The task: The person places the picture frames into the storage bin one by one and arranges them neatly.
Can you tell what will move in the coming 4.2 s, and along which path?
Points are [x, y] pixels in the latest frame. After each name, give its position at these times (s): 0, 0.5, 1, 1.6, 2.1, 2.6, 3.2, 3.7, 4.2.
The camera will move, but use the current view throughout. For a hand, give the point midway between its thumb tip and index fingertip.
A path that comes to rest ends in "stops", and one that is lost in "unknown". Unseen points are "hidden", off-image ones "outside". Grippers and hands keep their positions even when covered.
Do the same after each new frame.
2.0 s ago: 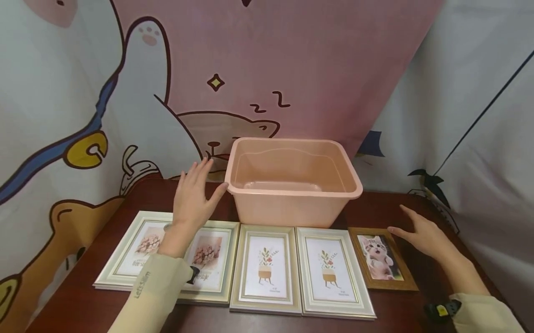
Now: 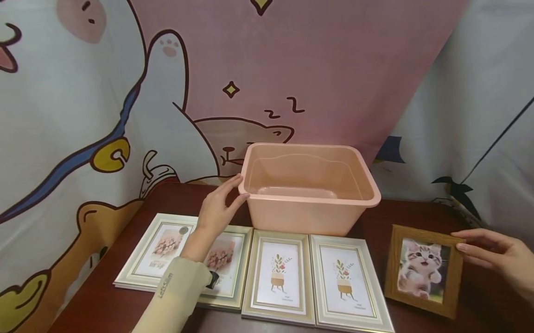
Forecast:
brown wooden frame with kitten photo: [424, 270] [446, 199] [406, 182] [363, 162] [352, 178] [352, 185] [347, 187] [351, 188] [353, 186]
right hand: [460, 242] [503, 194] unknown

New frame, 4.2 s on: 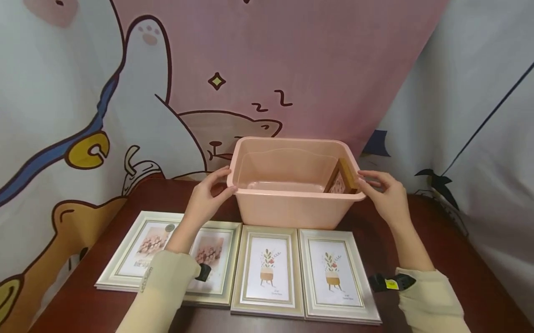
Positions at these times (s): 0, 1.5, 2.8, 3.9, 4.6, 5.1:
white frame with potted plant print: [335, 274] [334, 275] [350, 265] [347, 224] [339, 184] [334, 162]
right hand: [365, 177] [352, 241] [394, 226] [406, 185] [405, 153] [403, 138]

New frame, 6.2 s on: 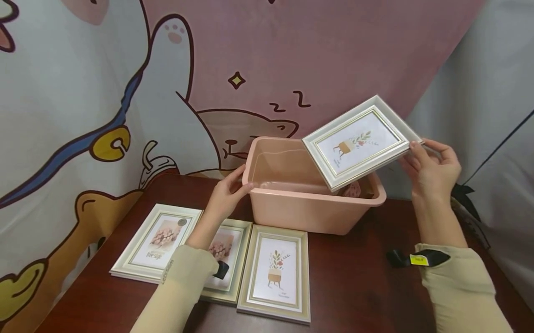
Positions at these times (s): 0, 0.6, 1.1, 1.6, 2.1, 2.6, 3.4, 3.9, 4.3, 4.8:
white frame with potted plant print: [359, 143] [357, 159] [353, 173] [353, 179] stops
right hand: [424, 141] [413, 155] [399, 164] [388, 171] [378, 180] [381, 183] [380, 202] [356, 218] [330, 229] [313, 239]

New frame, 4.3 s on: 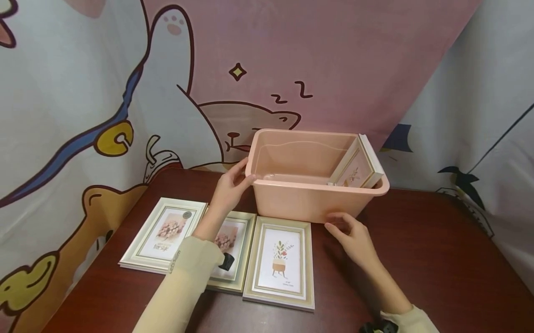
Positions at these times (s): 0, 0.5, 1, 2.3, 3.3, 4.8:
beige-gold frame with potted plant print: [280, 260] [280, 260] [283, 263] [313, 252] [351, 140] [359, 153]
right hand: [333, 221] [316, 230] [315, 238] [353, 212] [423, 124] [396, 140]

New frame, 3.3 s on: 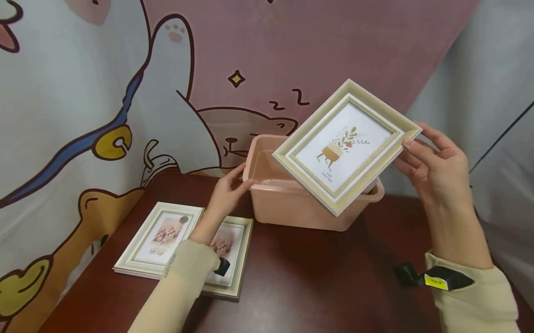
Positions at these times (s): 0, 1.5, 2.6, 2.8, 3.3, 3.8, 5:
beige-gold frame with potted plant print: [346, 146] [355, 159] [346, 175] stops
left hand: [255, 171] [255, 173] [255, 173] [255, 173] [255, 173] [249, 174] [200, 220]
right hand: [416, 132] [391, 147] [371, 173] [368, 178] [371, 182] [375, 180] [380, 185]

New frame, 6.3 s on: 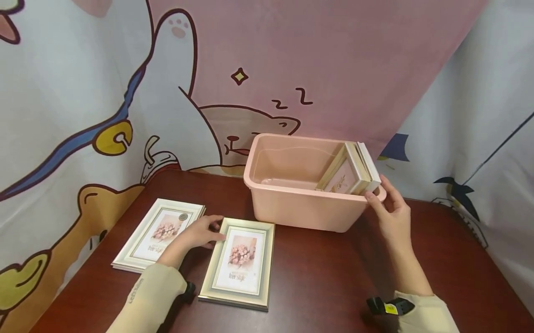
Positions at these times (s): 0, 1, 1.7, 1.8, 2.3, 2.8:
pale gold, blue-edged frame with pink flower photo: [240, 261] [249, 259] [266, 234] [268, 230] [285, 171] [309, 128]
left hand: [229, 226] [236, 219] [247, 197] [249, 191] [258, 129] [279, 92]

